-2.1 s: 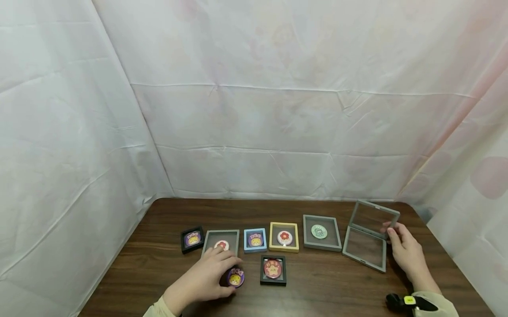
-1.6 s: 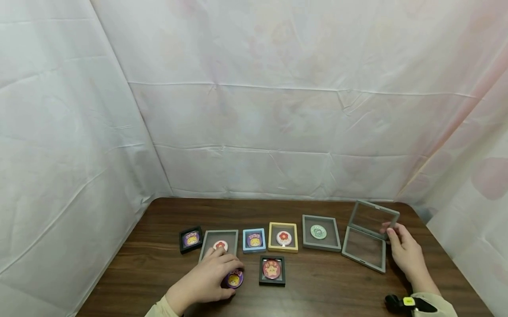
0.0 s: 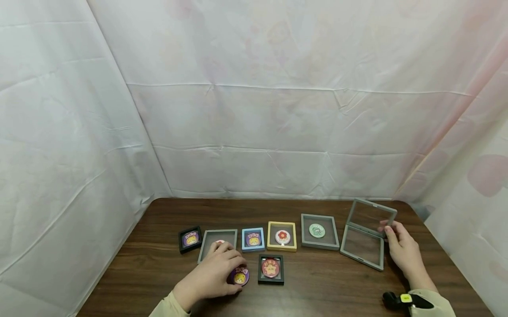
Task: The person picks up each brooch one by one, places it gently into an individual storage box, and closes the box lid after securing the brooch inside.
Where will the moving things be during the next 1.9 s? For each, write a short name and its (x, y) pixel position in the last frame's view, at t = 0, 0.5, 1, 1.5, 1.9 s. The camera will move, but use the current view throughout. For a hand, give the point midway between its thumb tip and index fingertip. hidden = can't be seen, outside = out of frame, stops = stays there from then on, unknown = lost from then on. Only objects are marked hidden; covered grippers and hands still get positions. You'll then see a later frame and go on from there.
round purple and yellow brooch: (240, 276) (240, 277) (253, 256) (296, 239) (317, 235)
left hand: (242, 279) (241, 280) (255, 261) (299, 243) (321, 238)

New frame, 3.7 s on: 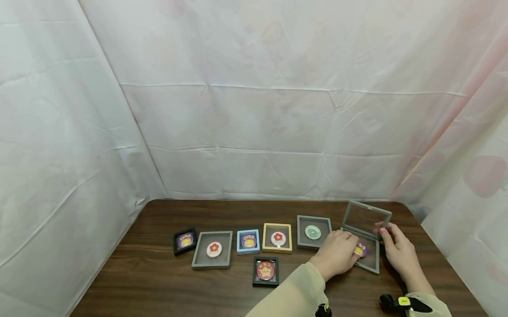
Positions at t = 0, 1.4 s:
left hand: (359, 251) (349, 242)

